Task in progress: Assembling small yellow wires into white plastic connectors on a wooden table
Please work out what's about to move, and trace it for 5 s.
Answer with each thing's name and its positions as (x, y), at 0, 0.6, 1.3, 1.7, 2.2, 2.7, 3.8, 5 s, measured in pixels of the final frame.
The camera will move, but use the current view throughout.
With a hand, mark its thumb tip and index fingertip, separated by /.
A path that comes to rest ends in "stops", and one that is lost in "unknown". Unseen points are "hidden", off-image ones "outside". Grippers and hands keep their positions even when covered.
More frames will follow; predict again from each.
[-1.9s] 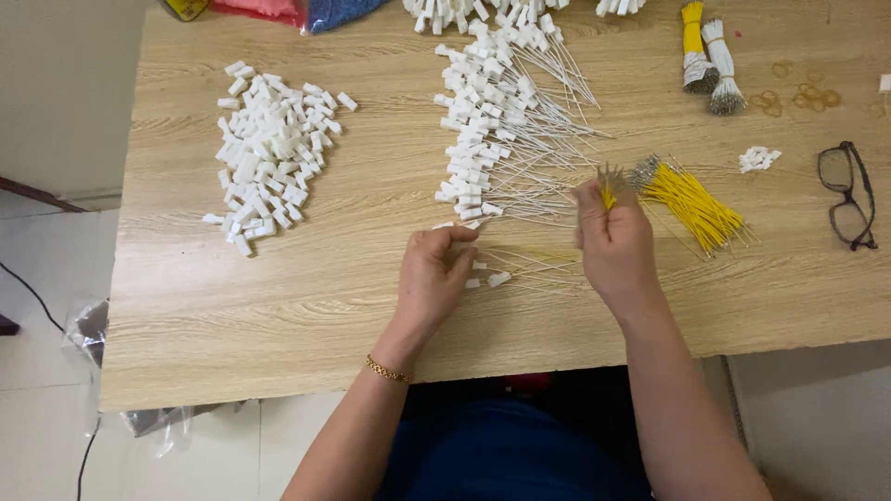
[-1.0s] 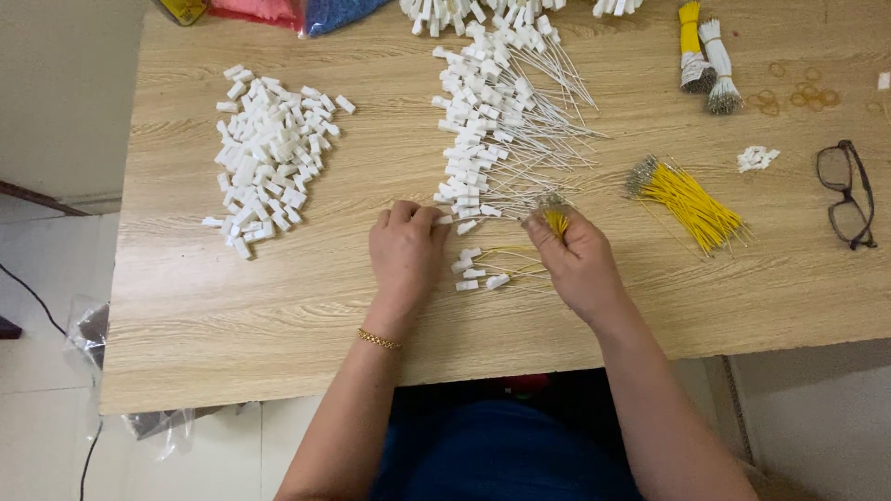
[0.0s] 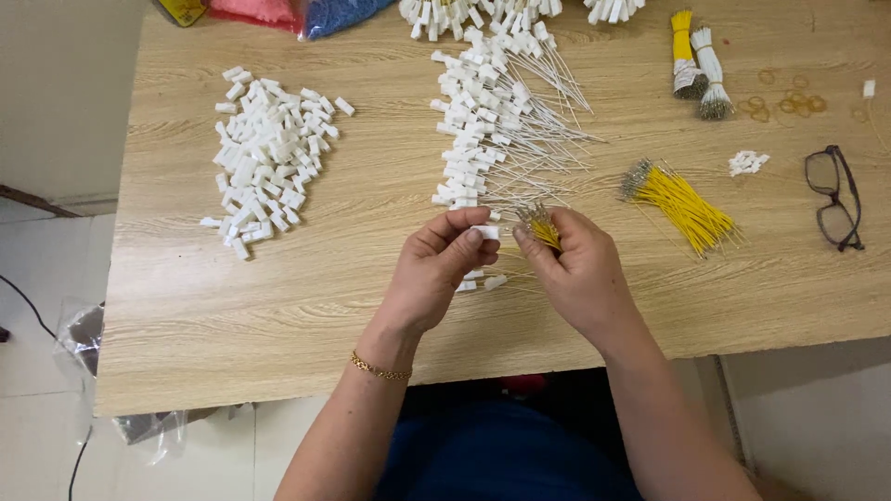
handful of yellow wires: (544, 230) (547, 232) (537, 236) (539, 229) (550, 208) (580, 200) (541, 225) (550, 227)
white connector with wire: (484, 232) (496, 236) (498, 241) (498, 239) (490, 232) (474, 252) hidden hidden
white connector with wire: hidden hidden hidden hidden hidden (465, 227) hidden (498, 232)
left hand: (478, 234)/(485, 217) (484, 235)/(496, 224) (488, 238)/(500, 226) (488, 236)/(498, 225) (486, 231)/(490, 220) (468, 234)/(464, 223) (508, 236)/(508, 227) (485, 224)/(489, 217)
right hand: (519, 233)/(528, 233) (525, 236)/(531, 233) (519, 244)/(533, 247) (522, 231)/(525, 236) (537, 206)/(531, 225) (565, 202)/(565, 217) (519, 234)/(527, 235) (524, 226)/(532, 240)

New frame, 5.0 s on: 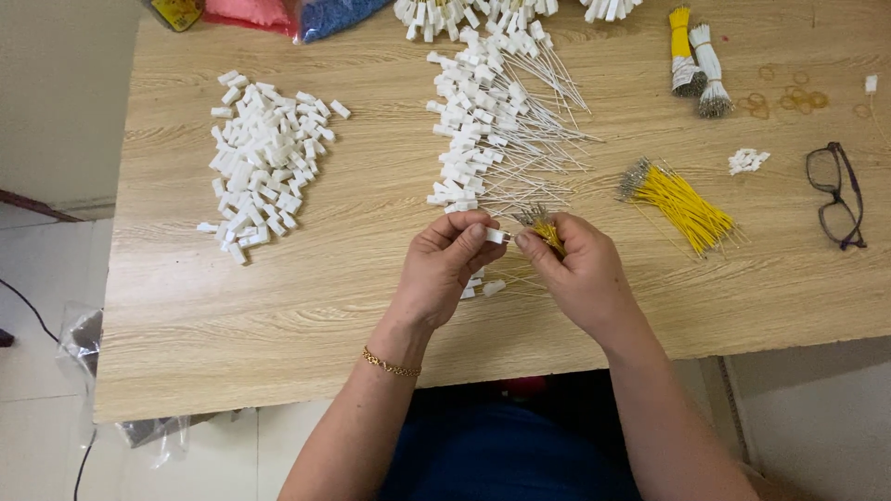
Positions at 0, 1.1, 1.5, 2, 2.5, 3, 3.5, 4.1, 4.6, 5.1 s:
handful of yellow wires: (546, 230) (539, 223) (530, 224) (575, 202) (559, 218) (556, 222) (554, 223) (557, 232) stops
white connector with wire: (494, 235) (498, 236) (500, 239) (489, 263) stops
white connector with wire: hidden hidden hidden (469, 204) (468, 197) (469, 198) (480, 218) (496, 222) (493, 228) (499, 231)
left hand: (482, 227)/(485, 220) (485, 226)/(487, 218) (492, 232)/(491, 226) (470, 214)/(466, 202) (465, 204)/(464, 193) (466, 209)/(461, 198) (488, 225)/(491, 204) (488, 224)/(497, 212) (495, 235)/(499, 217) (490, 234)/(496, 221)
right hand: (520, 229)/(529, 243) (523, 232)/(529, 249) (510, 228)/(521, 245) (564, 202)/(560, 215) (534, 227)/(540, 240) (532, 223)/(540, 245) (535, 236)/(534, 229) (527, 230)/(531, 236) (536, 240)/(539, 232) (529, 246)/(535, 237)

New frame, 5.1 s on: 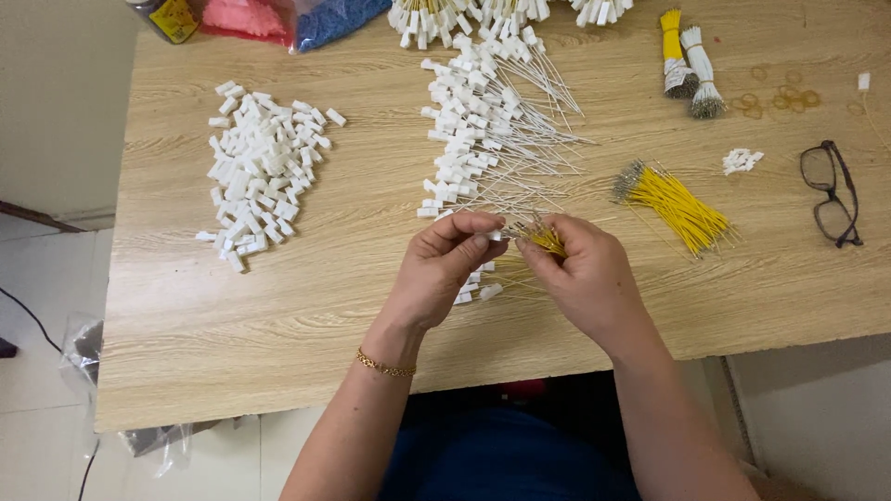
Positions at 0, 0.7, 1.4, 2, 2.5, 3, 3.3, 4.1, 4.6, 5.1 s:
handful of yellow wires: (546, 239) (539, 239) (527, 232) (640, 193) (591, 219) (559, 224) (559, 227) (559, 220) (563, 218) (548, 231)
white connector with wire: (494, 235) (495, 241) (496, 238) (501, 226) (467, 260) (467, 260) (467, 260) hidden hidden hidden
white connector with wire: hidden (445, 218) (445, 218) (445, 218) (445, 218) (448, 216) (449, 215) (481, 237) stops
left hand: (485, 238)/(491, 225) (495, 244)/(498, 223) (495, 240)/(497, 221) (504, 231)/(513, 220) (454, 234)/(446, 218) (459, 229)/(448, 218) (450, 223)/(443, 212) (497, 234)/(503, 235) (500, 234)/(503, 245) (491, 234)/(496, 227)
right hand: (523, 250)/(529, 241) (522, 245)/(531, 251) (513, 231)/(521, 236) (622, 197)/(614, 194) (570, 217)/(570, 229) (539, 229)/(542, 243) (537, 233)/(538, 240) (536, 226)/(535, 249) (544, 221)/(536, 243) (518, 238)/(523, 248)

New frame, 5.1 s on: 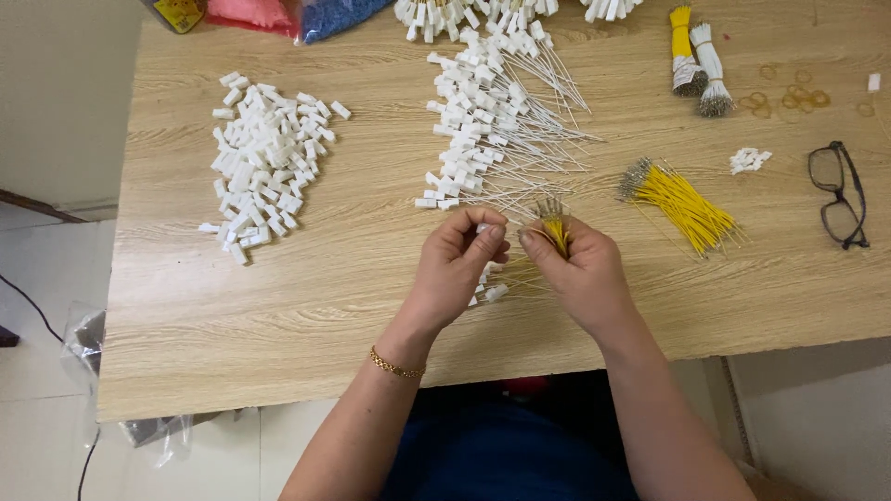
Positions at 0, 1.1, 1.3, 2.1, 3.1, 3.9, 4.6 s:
handful of yellow wires: (554, 227) (550, 225) (550, 228) (545, 225) (654, 191) (612, 213) (512, 191)
bunch of connectors with yellow and white wires: (490, 285) (490, 285) (490, 285) (490, 285) (490, 285) (498, 265) (469, 278)
left hand: (496, 229)/(502, 222) (493, 227)/(493, 211) (494, 228)/(493, 212) (501, 232)/(501, 220) (481, 247)/(481, 238) (488, 285)/(490, 268) (473, 297)/(477, 282)
right hand: (524, 234)/(528, 244) (522, 223)/(541, 257) (521, 222)/(538, 256) (527, 221)/(533, 248) (630, 192)/(615, 205) (592, 208)/(578, 219) (516, 208)/(513, 190)

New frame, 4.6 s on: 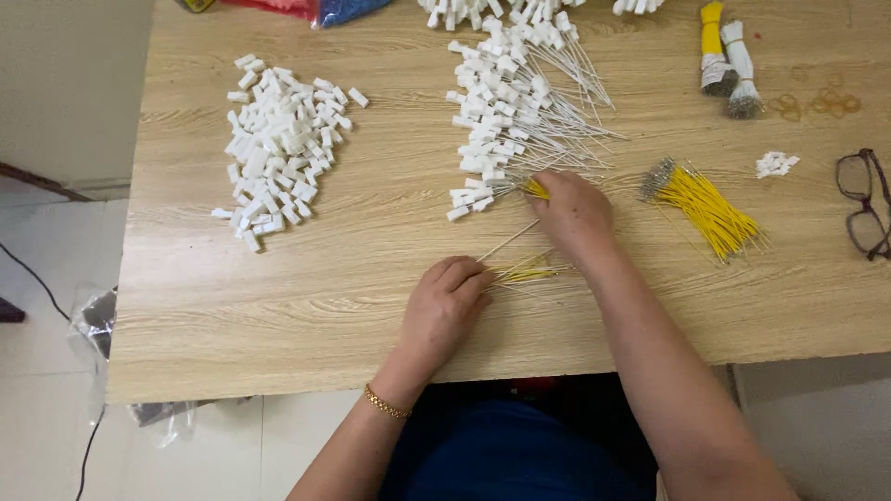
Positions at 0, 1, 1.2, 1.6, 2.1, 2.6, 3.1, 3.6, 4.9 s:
handful of yellow wires: (532, 186) (560, 226) (552, 232) (552, 237) (553, 241) (538, 243) (546, 241) (542, 242) (536, 244)
white connector with wire: hidden (410, 250) (410, 250) (420, 245) (454, 244) (499, 241) (487, 238) (499, 242) (498, 245)
bunch of connectors with yellow and white wires: (498, 277) (367, 276) (333, 277) stops
left hand: (488, 294)/(493, 278) (362, 290)/(360, 272) (403, 267)/(399, 249) (418, 251)/(416, 242) (487, 262)/(489, 251) (499, 241)/(501, 233) (497, 239)/(491, 225) (498, 242)/(497, 226) (487, 240)/(490, 227)
right hand: (536, 204)/(533, 186) (548, 242)/(557, 251) (536, 237)/(540, 240) (537, 245)/(540, 254) (527, 244)/(539, 262) (518, 249)/(526, 262) (520, 238)/(532, 252) (521, 250)/(538, 253) (522, 252)/(527, 256)

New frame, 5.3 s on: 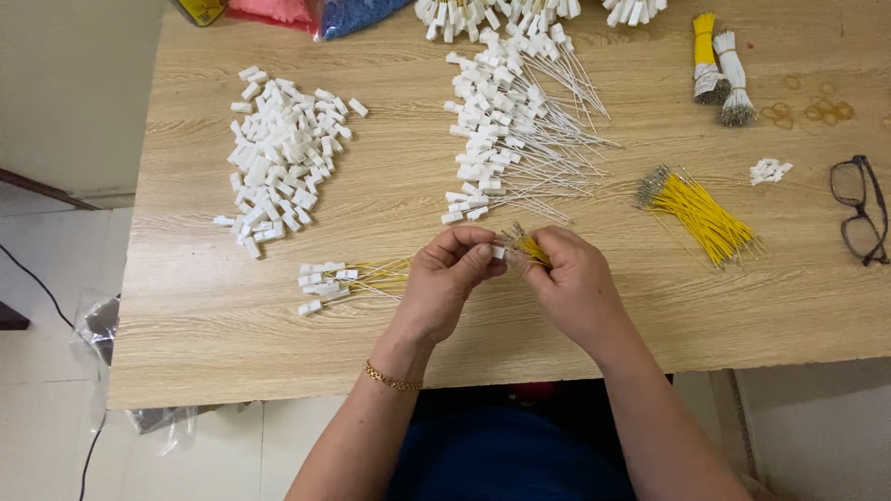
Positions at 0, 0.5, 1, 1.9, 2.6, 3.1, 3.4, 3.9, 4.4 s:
handful of yellow wires: (528, 246) (518, 242) (534, 229) (567, 219) (550, 226) (549, 228) (553, 231) (553, 231) (561, 236)
white connector with wire: (497, 252) (492, 251) (445, 249) (365, 246) stops
white connector with wire: (476, 213) (476, 213) (476, 213) hidden (481, 212) (483, 213) (492, 211) (508, 233) (496, 224)
left hand: (487, 248)/(489, 237) (485, 246)/(487, 237) (430, 243)/(430, 232) (482, 214)/(484, 199) (479, 203)/(487, 198) (482, 222)/(486, 207) (500, 211)/(506, 200) (514, 229)/(517, 232) (495, 220)/(500, 223)
right hand: (515, 254)/(527, 263) (506, 249)/(520, 258) (517, 232)/(512, 254) (557, 214)/(550, 229) (539, 231)/(540, 237) (537, 228)/(537, 239) (536, 229)/(539, 246) (537, 232)/(538, 242) (531, 237)/(536, 244)

